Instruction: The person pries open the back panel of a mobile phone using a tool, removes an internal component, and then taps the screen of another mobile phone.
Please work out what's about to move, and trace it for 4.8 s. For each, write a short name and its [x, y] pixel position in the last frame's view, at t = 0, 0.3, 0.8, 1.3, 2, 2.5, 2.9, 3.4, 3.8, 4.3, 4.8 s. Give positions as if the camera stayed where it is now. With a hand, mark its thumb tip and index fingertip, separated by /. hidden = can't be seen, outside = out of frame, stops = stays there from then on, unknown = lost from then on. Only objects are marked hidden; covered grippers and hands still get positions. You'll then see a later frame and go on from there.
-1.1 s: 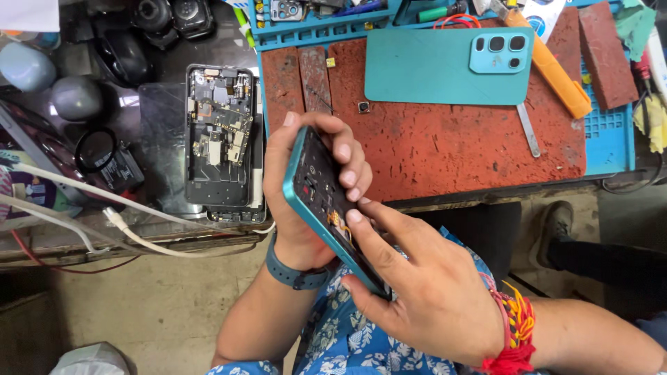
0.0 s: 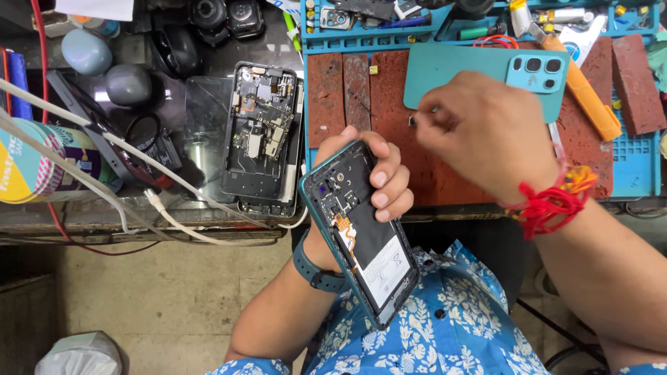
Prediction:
teal smartphone with its back removed: [360, 231] [363, 231] [365, 232] [362, 230] [426, 172] [433, 182] [436, 181] [443, 192] [432, 196] [450, 201] [461, 175]
small square camera module: [412, 121] [412, 121] [436, 104] [461, 87] stops
left hand: [348, 130]/[376, 155] [353, 132]/[378, 157] [357, 132]/[384, 162] [354, 127]/[382, 152] [342, 111]/[404, 112] [357, 124]/[459, 143] [360, 124]/[461, 140] [368, 129]/[468, 145] [349, 130]/[470, 167] [424, 176]/[489, 160] [475, 228]/[480, 134]
right hand: [420, 117]/[425, 112] [418, 142]/[416, 115] [416, 141]/[421, 129] [468, 85]/[474, 74] [486, 238]/[458, 207] [462, 269]/[443, 219] [450, 274]/[435, 219] [501, 226]/[440, 208] [494, 240]/[431, 227] [507, 228]/[434, 225] [595, 202]/[587, 183]

